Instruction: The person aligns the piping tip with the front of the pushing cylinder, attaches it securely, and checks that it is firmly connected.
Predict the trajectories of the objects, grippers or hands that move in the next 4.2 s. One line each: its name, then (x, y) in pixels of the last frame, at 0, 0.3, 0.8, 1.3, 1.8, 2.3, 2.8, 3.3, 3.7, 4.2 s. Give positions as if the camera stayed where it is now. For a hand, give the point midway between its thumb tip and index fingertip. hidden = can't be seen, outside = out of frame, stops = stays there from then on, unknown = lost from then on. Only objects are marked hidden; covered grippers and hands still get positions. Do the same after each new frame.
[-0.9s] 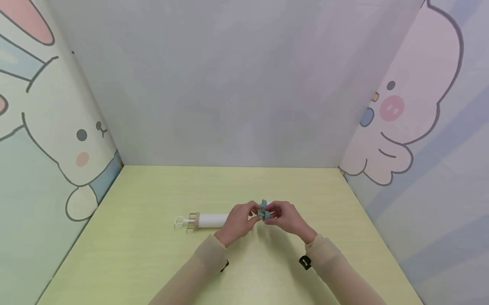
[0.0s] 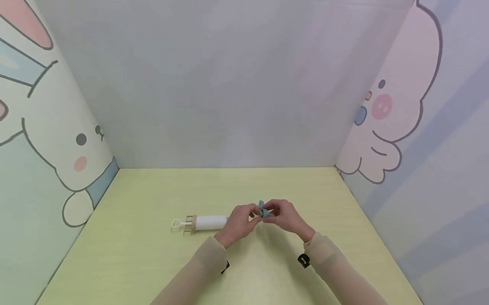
teal piping tip: hidden (268, 215) (266, 214) (269, 218) (272, 218) (279, 217) (281, 217) (281, 218) (277, 218) (277, 217)
teal coupler ring: hidden (265, 214) (261, 214) (263, 217) (266, 217) (273, 216) (275, 217) (275, 218) (271, 216) (271, 216)

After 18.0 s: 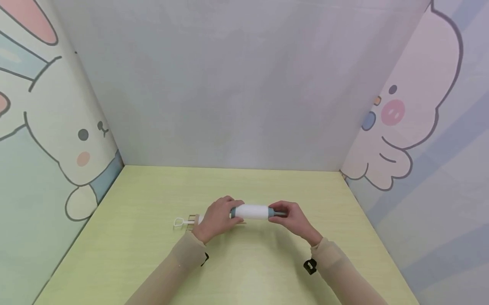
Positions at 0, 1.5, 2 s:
teal piping tip: (279, 213) (297, 214) (302, 220)
teal coupler ring: (271, 213) (290, 213) (295, 220)
white piping cylinder with teal collar: (249, 211) (271, 214) (276, 219)
left hand: (243, 215) (261, 217) (267, 222)
right hand: (270, 217) (290, 216) (294, 221)

